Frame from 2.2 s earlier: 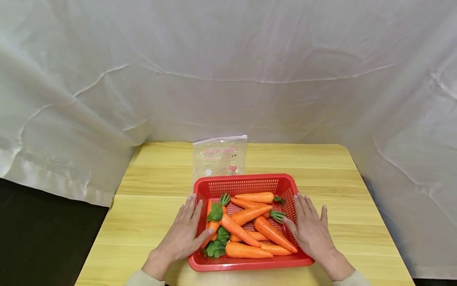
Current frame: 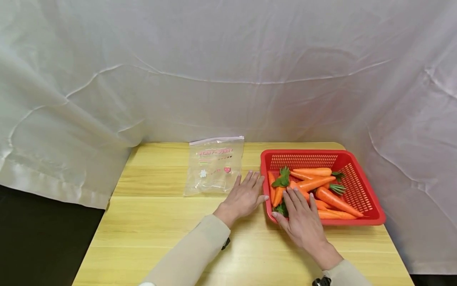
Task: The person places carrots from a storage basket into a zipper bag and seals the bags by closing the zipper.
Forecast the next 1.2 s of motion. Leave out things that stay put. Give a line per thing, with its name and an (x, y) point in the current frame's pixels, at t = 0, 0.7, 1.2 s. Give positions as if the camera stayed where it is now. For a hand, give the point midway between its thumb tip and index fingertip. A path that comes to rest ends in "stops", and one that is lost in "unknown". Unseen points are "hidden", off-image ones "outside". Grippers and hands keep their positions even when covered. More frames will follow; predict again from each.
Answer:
red plastic basket: (320, 187) (321, 188) (325, 177)
left hand: (267, 186) (265, 198) unknown
right hand: (280, 202) (280, 202) (288, 193)

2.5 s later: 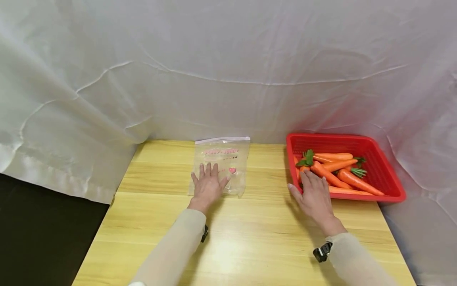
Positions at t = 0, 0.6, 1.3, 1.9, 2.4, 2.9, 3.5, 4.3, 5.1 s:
clear zipper bag with pink print: (221, 167) (225, 174) (207, 189) (212, 197) (207, 197) (207, 198) (206, 198) (219, 192) (218, 196)
left hand: (224, 170) (227, 188) (200, 191) (212, 203) (212, 196) (242, 193) (237, 192) (239, 185) (228, 190)
right hand: (297, 179) (295, 179) (293, 178) (287, 179) (279, 180) (278, 182) (278, 183) (256, 190) (253, 193)

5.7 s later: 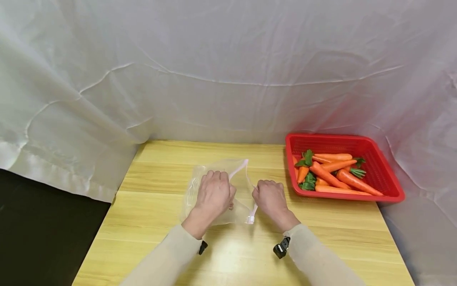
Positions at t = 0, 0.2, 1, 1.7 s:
clear zipper bag with pink print: (220, 193) (220, 196) (215, 195) (211, 195)
carrot with broad green leaves: (325, 174) (325, 174) (325, 174) (317, 168)
right hand: (260, 192) (257, 192) (270, 185) (320, 175)

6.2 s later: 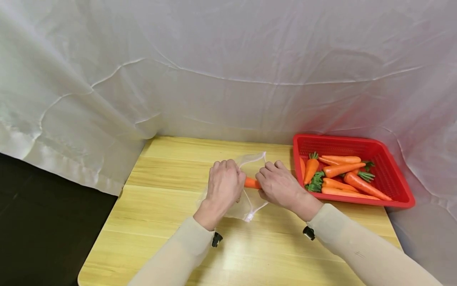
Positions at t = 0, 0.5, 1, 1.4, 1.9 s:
clear zipper bag with pink print: (234, 189) (234, 189) (228, 187) (226, 186) (225, 185)
right hand: (263, 184) (265, 180) (263, 182) (269, 180) (287, 177)

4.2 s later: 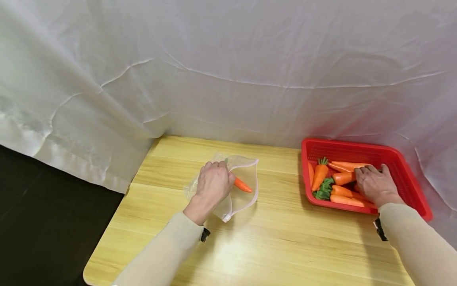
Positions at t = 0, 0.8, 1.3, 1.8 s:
carrot with short green stalks: (349, 177) (355, 180) (370, 175) (349, 168)
right hand: (361, 179) (364, 182) (379, 180) (360, 173)

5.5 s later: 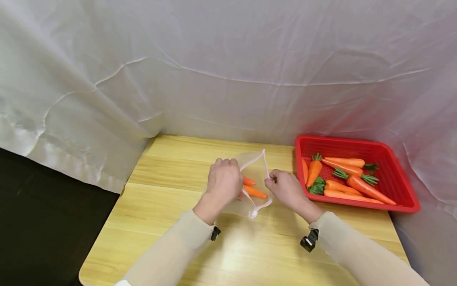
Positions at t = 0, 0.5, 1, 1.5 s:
right hand: (271, 183) (264, 176) (271, 180) (272, 182)

